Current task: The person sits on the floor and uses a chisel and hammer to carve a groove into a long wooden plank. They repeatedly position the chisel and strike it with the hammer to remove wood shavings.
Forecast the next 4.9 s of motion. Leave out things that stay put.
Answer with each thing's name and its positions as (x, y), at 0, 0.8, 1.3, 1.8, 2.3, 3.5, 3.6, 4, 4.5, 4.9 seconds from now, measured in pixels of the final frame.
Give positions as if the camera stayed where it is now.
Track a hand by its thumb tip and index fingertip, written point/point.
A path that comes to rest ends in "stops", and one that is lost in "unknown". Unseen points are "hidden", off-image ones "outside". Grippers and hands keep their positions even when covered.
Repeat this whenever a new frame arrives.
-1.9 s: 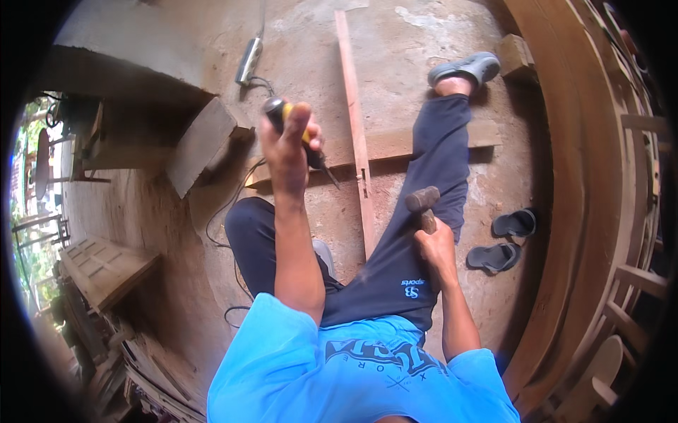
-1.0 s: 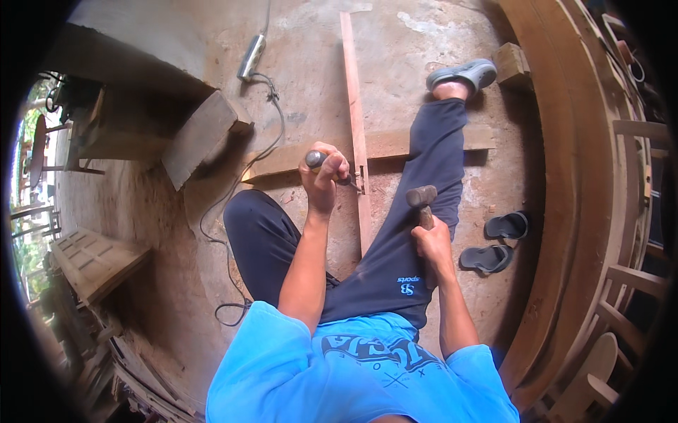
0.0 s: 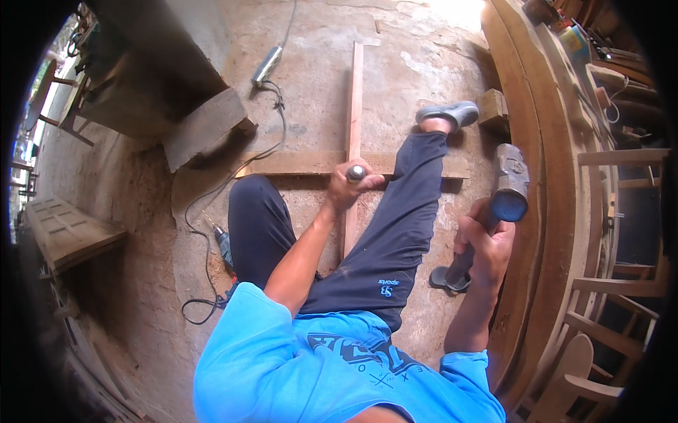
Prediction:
narrow chisel with yellow and black handle: (356, 174) (362, 188) (356, 162) (360, 161) (330, 128) (309, 197) stops
wide chisel with olive translucent handle: hidden hidden hidden hidden hidden (379, 181) (390, 198) (395, 199) (382, 182) (382, 182)
small sledge hammer: (500, 203) (419, 201) (413, 249) (422, 271) (416, 279) (416, 279) (416, 279) (421, 290) (425, 294) (426, 297)
left hand: (381, 177)/(370, 180) (385, 189)/(373, 188) (376, 140)/(368, 147) (373, 160)/(363, 171) (340, 129)/(330, 131) (403, 184)/(393, 175) (415, 210)/(409, 191) (424, 214)/(415, 198) (412, 190)/(403, 178) (413, 190)/(403, 179)
right hand: (463, 218)/(470, 214) (416, 227)/(421, 222) (402, 264)/(407, 264) (414, 278)/(423, 282) (400, 251)/(406, 247) (433, 247)/(439, 249) (424, 267)/(433, 270) (419, 279)/(427, 280) (421, 269)/(422, 277) (421, 271)/(421, 277)

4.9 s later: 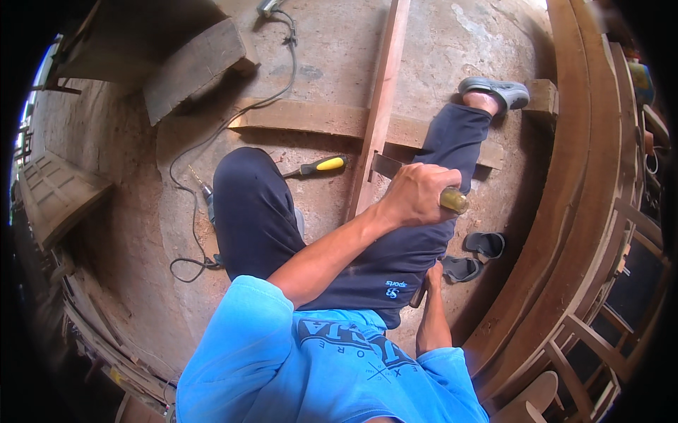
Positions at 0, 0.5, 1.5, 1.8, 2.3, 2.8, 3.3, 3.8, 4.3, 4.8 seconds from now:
wide chisel with olive translucent handle: (420, 184) (420, 182) (419, 178) (416, 178) (413, 176) (411, 168) (409, 160) (404, 157) (400, 155) (396, 153)
small sledge hammer: (425, 282) (425, 282) (501, 243) (519, 237) (523, 244) (447, 184) (584, 301) (445, 185) (438, 182) hidden
left hand: (455, 206)/(447, 188) (454, 203)/(447, 185) (456, 195)/(444, 179) (453, 200)/(441, 183) (451, 199)/(438, 181) (434, 192)/(435, 171) (432, 185)/(418, 175) (425, 182)/(423, 167) (420, 174)/(412, 163) (412, 178)/(401, 166)
right hand: (426, 253)/(424, 259) (425, 254)/(422, 258) (479, 254)/(487, 241) (488, 247)/(499, 224) (483, 251)/(498, 227) (433, 214)/(440, 197) (541, 275)/(555, 259) (432, 215)/(437, 196) (440, 215)/(448, 190) (581, 312)/(591, 309)

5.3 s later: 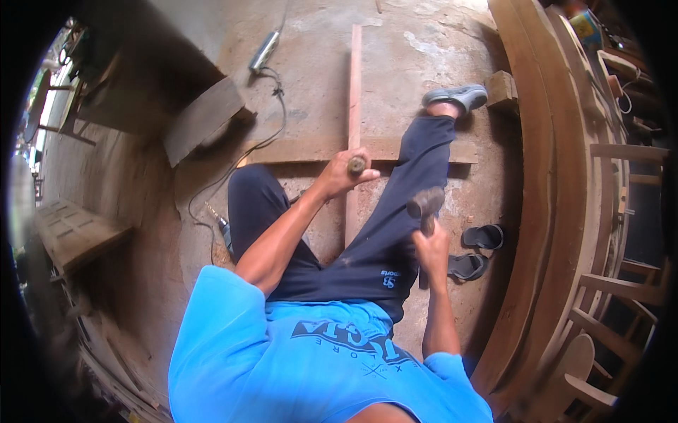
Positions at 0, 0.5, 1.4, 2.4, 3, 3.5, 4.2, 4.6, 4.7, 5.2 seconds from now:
wide chisel with olive translucent handle: (356, 167) (360, 166) (370, 156) (376, 145) (381, 156) (381, 162) (379, 164) (380, 169) stops
small sledge hammer: (427, 214) (412, 223) (411, 219) (409, 217) (407, 217) (408, 218) (455, 186) (451, 191) (446, 187) (433, 176)
left hand: (380, 175)/(367, 170) (360, 156)/(360, 111) (388, 172)/(376, 171) (406, 161)/(388, 154) (410, 172)/(390, 165) (409, 181)/(387, 172) (406, 183)/(386, 174) (406, 188)/(386, 179) (406, 190)/(386, 180) (402, 190)/(400, 178)
right hand: (417, 231)/(421, 231) (408, 240)/(411, 240) (406, 238)/(408, 240) (403, 236)/(408, 239) (404, 236)/(405, 238) (405, 237)/(406, 238) (426, 199)/(432, 197) (426, 206)/(429, 199) (425, 206)/(427, 200) (418, 207)/(417, 193)

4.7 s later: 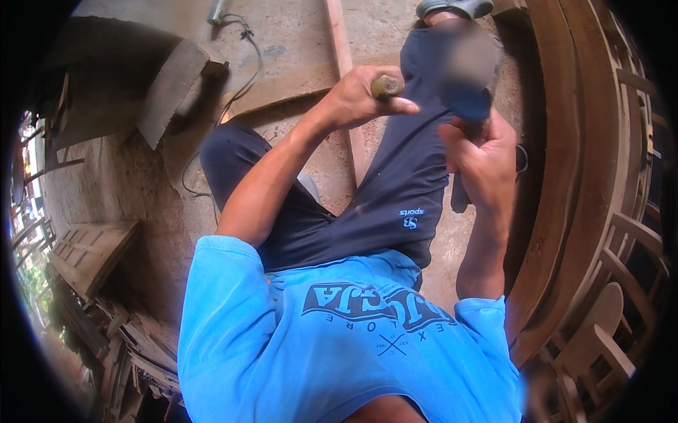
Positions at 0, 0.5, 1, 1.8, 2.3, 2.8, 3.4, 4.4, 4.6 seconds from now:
wide chisel with olive translucent handle: (379, 91) (379, 92) (358, 94) hidden hidden (370, 49) (370, 64) hidden hidden
small sledge hammer: (469, 104) (450, 90) (456, 89) (360, 90) (370, 95) (444, 146) (436, 138) (370, 80) (379, 69)
left hand: (415, 111)/(389, 102) (411, 112)/(405, 97) (393, 110)/(398, 82) (372, 104)/(379, 78) (377, 112)/(379, 84) (402, 52)/(383, 50) (408, 82)/(384, 76) (375, 86)/(379, 66) (382, 89)/(385, 58)
right hand: (445, 131)/(446, 122) (435, 132)/(432, 113) (433, 140)/(438, 112) (379, 126)/(388, 100) (385, 126)/(394, 105) (436, 175)/(440, 170) (427, 169)/(436, 167) (393, 108)/(399, 90) (396, 110)/(401, 91)

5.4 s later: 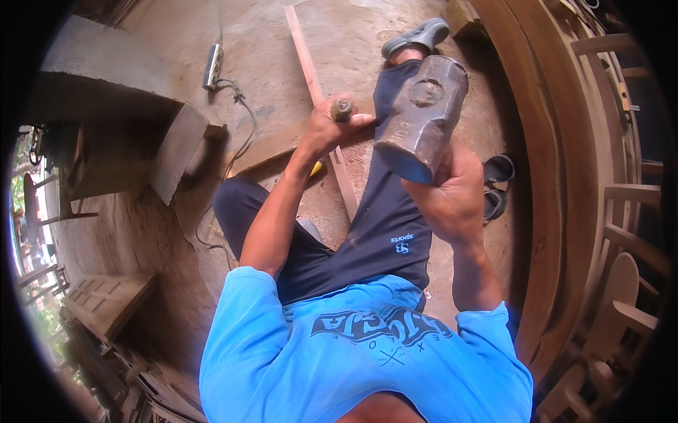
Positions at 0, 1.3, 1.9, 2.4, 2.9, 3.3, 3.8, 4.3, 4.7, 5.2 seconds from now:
wide chisel with olive translucent handle: (340, 114) (339, 116) (327, 109) (318, 103) (305, 90) (292, 77) (288, 141) (300, 144) (309, 151) (310, 156)
small sledge hammer: (426, 129) (409, 114) (391, 107) (384, 122) (344, 144) (409, 207) (401, 200) stops
left hand: (370, 115)/(354, 118) (358, 122)/(349, 120) (351, 132)/(350, 109) (340, 93)/(330, 96) (347, 133)/(345, 128) (321, 64)/(314, 70) (289, 118)/(286, 122) (306, 126)/(301, 130) (319, 136)/(312, 138) (320, 143)/(312, 145)
right hand: (408, 164)/(405, 140) (398, 153)/(397, 128) (367, 151)/(378, 133) (392, 157)/(395, 145) (364, 172)/(368, 157) (409, 224)/(413, 218) (403, 220)/(408, 216) stops

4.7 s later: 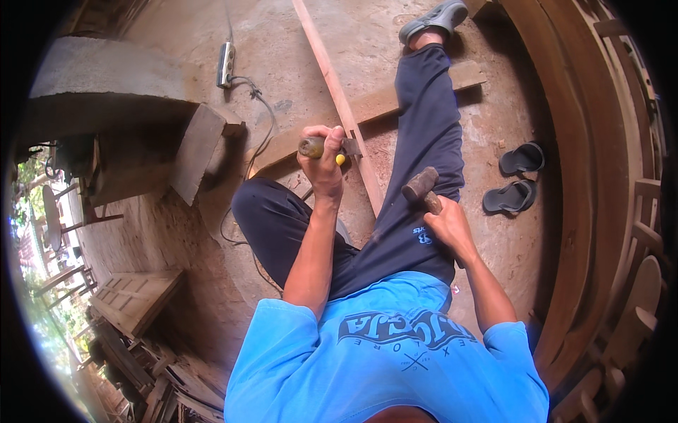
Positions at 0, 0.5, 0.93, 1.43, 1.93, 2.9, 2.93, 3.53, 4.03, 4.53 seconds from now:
small sledge hammer: (426, 192) (425, 192) (425, 192) (424, 192) (423, 192) (424, 195) (424, 195) (411, 135) (387, 135) (356, 143)
left hand: (337, 131)/(330, 134) (339, 139)/(331, 142) (341, 140)/(332, 143) (340, 141)/(333, 144) (342, 142)/(335, 145) (343, 142)/(336, 147) (344, 142)/(337, 147) (349, 132)/(341, 141) (364, 149)/(336, 138) (353, 150)/(348, 140)

